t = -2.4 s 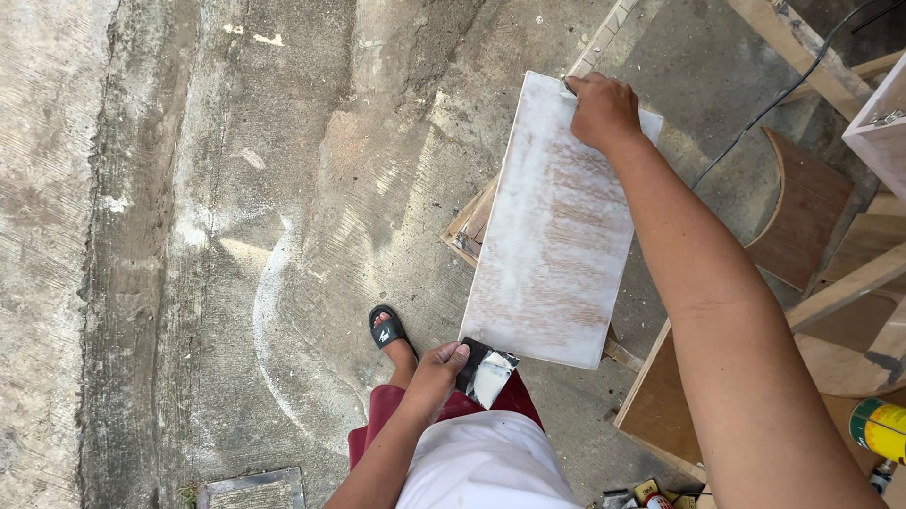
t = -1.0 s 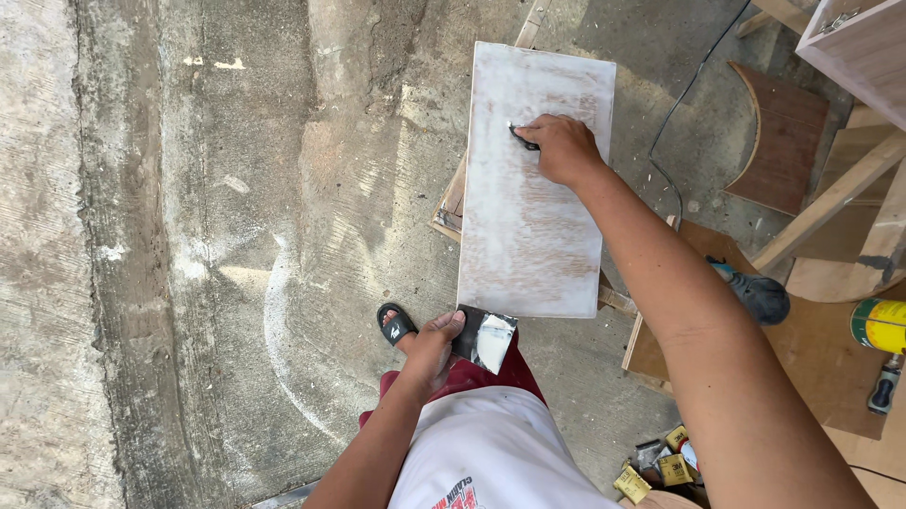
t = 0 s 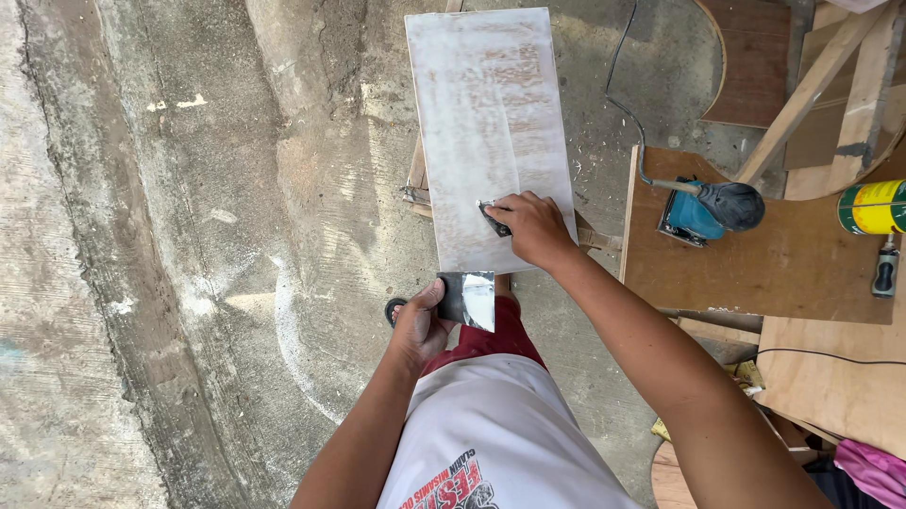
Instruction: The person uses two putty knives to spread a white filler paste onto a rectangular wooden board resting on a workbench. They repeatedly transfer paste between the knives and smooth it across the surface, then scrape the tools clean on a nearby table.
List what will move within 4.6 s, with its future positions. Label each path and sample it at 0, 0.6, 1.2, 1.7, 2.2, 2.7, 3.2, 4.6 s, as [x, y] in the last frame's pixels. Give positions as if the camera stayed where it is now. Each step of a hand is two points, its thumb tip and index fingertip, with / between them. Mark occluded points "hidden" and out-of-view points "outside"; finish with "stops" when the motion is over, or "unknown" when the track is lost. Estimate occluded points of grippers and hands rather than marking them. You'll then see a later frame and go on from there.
black putty knife loaded with white filler: [466, 300] [463, 294] [452, 257] [461, 209] [452, 221] [445, 230] [441, 275] [474, 287]
black putty knife with smeared edge: [494, 218] [508, 289] [569, 170] [535, 202] [542, 201] [478, 237] [529, 18] [489, 41]
left hand: [444, 278]/[453, 274] [437, 278]/[448, 276] [425, 240]/[437, 245] [435, 193]/[447, 193] [428, 208]/[441, 206] [424, 208]/[438, 206] [419, 257]/[419, 255] [454, 273]/[464, 263]
right hand: [520, 229]/[490, 216] [535, 292]/[504, 288] [563, 175]/[566, 160] [529, 205]/[528, 188] [539, 201]/[541, 191] [506, 233]/[470, 235] [540, 26]/[520, 14] [515, 51]/[481, 34]

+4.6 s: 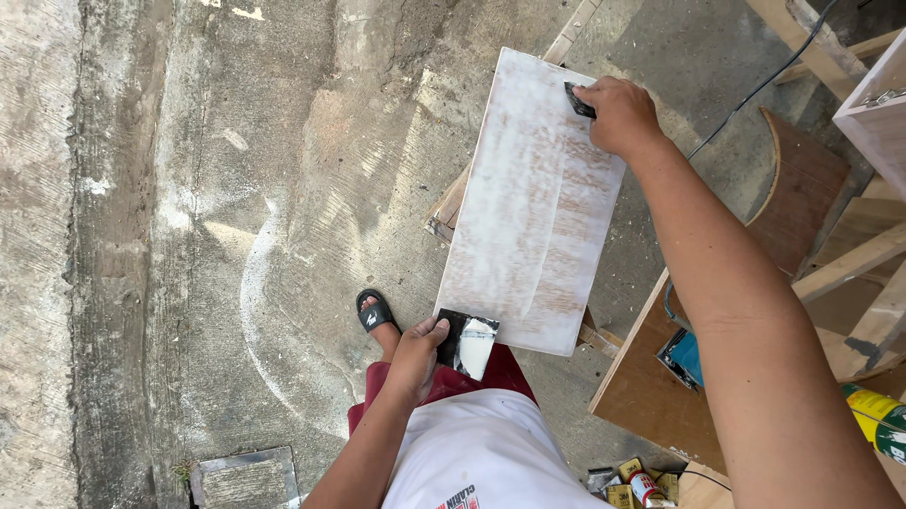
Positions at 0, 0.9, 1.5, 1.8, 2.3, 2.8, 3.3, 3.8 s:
black putty knife loaded with white filler: [464, 342] [465, 338] [461, 335] [459, 332] [456, 330] [458, 331] [459, 342] [475, 249]
black putty knife with smeared edge: [580, 100] [570, 157] [552, 240] [544, 280] [534, 335] [540, 384] [638, 133] [564, 218]
left hand: [450, 321]/[464, 313] [455, 313]/[450, 309] [451, 311]/[444, 307] [447, 313]/[445, 307] [443, 315]/[443, 311] [447, 312]/[441, 306] [450, 321]/[450, 313] [456, 234]/[464, 224]
right hand: [602, 122]/[576, 90] [591, 181]/[566, 154] [570, 267]/[550, 237] [561, 310]/[540, 278] [546, 368]/[528, 327] [560, 402]/[535, 380] [649, 148]/[633, 125] [576, 219]/[546, 215]

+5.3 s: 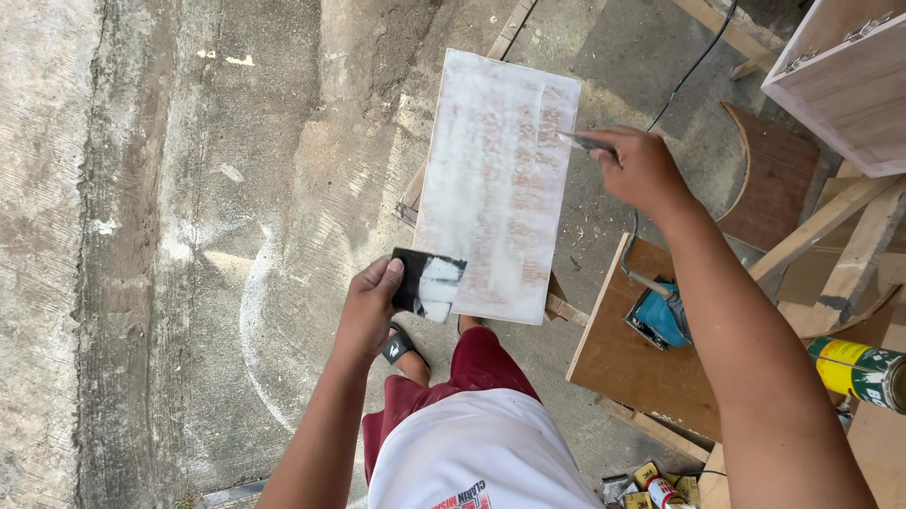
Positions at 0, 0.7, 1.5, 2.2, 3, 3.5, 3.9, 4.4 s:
black putty knife loaded with white filler: [428, 284] [466, 342] [466, 342] [465, 340] [463, 339] [464, 329] stops
black putty knife with smeared edge: [589, 143] [559, 77] [553, 92] [553, 91] [554, 84] [555, 95] [552, 107] [551, 118]
left hand: [401, 263]/[416, 265] [450, 319]/[463, 325] [448, 320]/[456, 333] [448, 317]/[458, 328] [448, 319]/[454, 330] [448, 307]/[442, 325] [450, 304]/[446, 321] [450, 301]/[441, 318]
right hand: [595, 150]/[579, 135] [573, 84]/[558, 73] [569, 104]/[550, 83] [572, 104]/[553, 86] [573, 95]/[552, 82] [574, 103]/[550, 90] [574, 121]/[548, 101] [573, 133]/[546, 113]

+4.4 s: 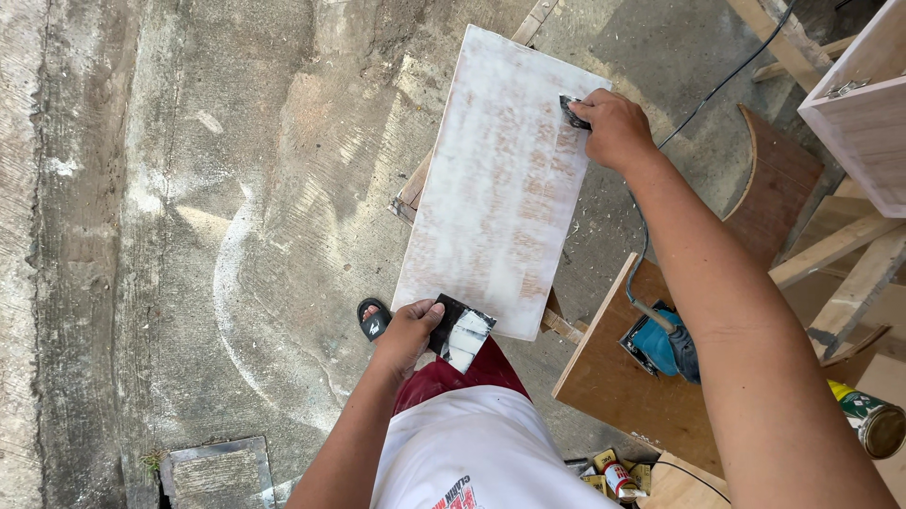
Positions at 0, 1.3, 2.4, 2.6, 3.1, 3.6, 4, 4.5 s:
black putty knife loaded with white filler: [460, 332] [455, 327] [446, 321] [447, 319] [445, 316] [444, 320] [454, 350] [454, 336]
black putty knife with smeared edge: [575, 112] [559, 167] [532, 264] [527, 282] [518, 327] [513, 360] [618, 258] [587, 82]
left hand: [444, 305]/[434, 324] [440, 305]/[444, 302] [432, 298]/[439, 295] [434, 295]/[441, 293] [432, 292]/[438, 290] [433, 295]/[438, 293] [441, 324]/[445, 322] [437, 315]/[444, 319]
right hand: [597, 133]/[571, 106] [579, 190]/[556, 168] [550, 294]/[532, 264] [544, 311]/[525, 281] [529, 357]/[514, 322] [526, 388]/[508, 352] [623, 269]/[604, 241] [615, 90]/[583, 71]

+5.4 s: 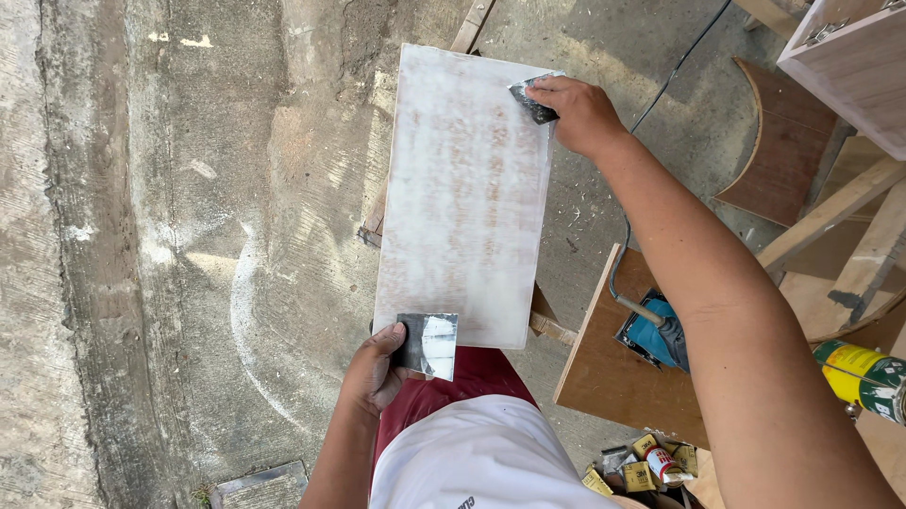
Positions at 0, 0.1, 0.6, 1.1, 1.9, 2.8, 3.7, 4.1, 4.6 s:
black putty knife loaded with white filler: [425, 345] [425, 346] [424, 340] [425, 336] [428, 330] [424, 340] [419, 346] [413, 341] [408, 332]
black putty knife with smeared edge: [534, 100] [534, 103] [538, 133] [535, 174] [516, 310] [590, 253] [499, 75] [527, 89] [533, 103]
left hand: [405, 327]/[414, 330] [406, 328]/[417, 328] [403, 323]/[412, 322] [404, 321]/[411, 320] [407, 315]/[414, 313] [404, 323]/[410, 321] [397, 330]/[406, 323] [391, 331]/[394, 324] [387, 324]/[396, 318]
right hand: [565, 117]/[526, 91] [564, 124]/[528, 95] [565, 153]/[533, 126] [555, 194]/[529, 167] [533, 335]/[510, 300] [593, 265]/[590, 252] [544, 73]/[492, 73] [574, 96]/[521, 86] [572, 120]/[527, 101]

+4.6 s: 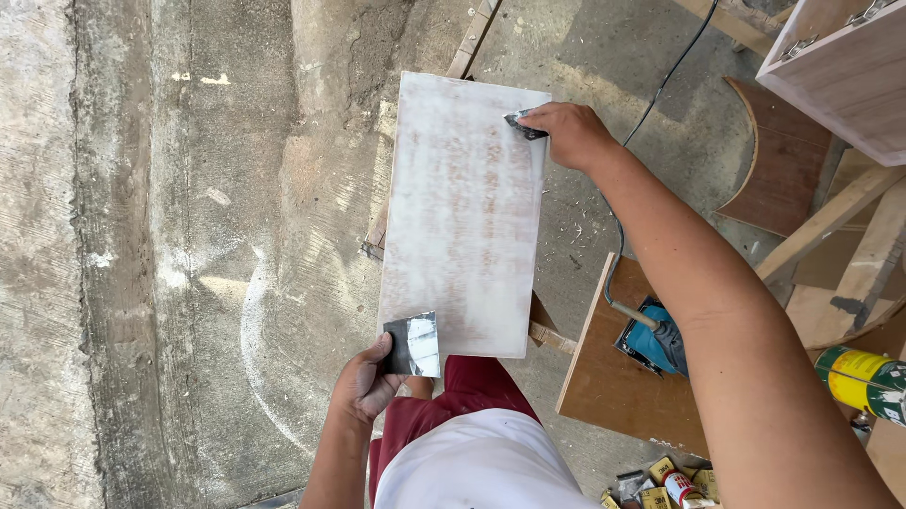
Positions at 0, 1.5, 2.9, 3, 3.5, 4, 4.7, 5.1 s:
black putty knife loaded with white filler: [411, 345] [386, 354] [402, 373] [400, 371] [403, 364] [397, 363] [371, 389] [368, 417]
black putty knife with smeared edge: [525, 124] [513, 94] [525, 187] [524, 197] [517, 279] [516, 383] [372, 482] [419, 422]
left hand: [390, 337]/[399, 331] [363, 340]/[376, 336] [391, 350]/[398, 339] [390, 349]/[397, 341] [392, 347]/[399, 338] [383, 343]/[393, 337] [352, 394]/[359, 378] [346, 415]/[354, 400]
right hand: [562, 139]/[520, 123] [557, 105]/[510, 86] [546, 208]/[521, 182] [545, 219]/[520, 192] [537, 298]/[512, 273] [537, 406]/[512, 380] [401, 483]/[339, 497] [443, 436]/[398, 429]

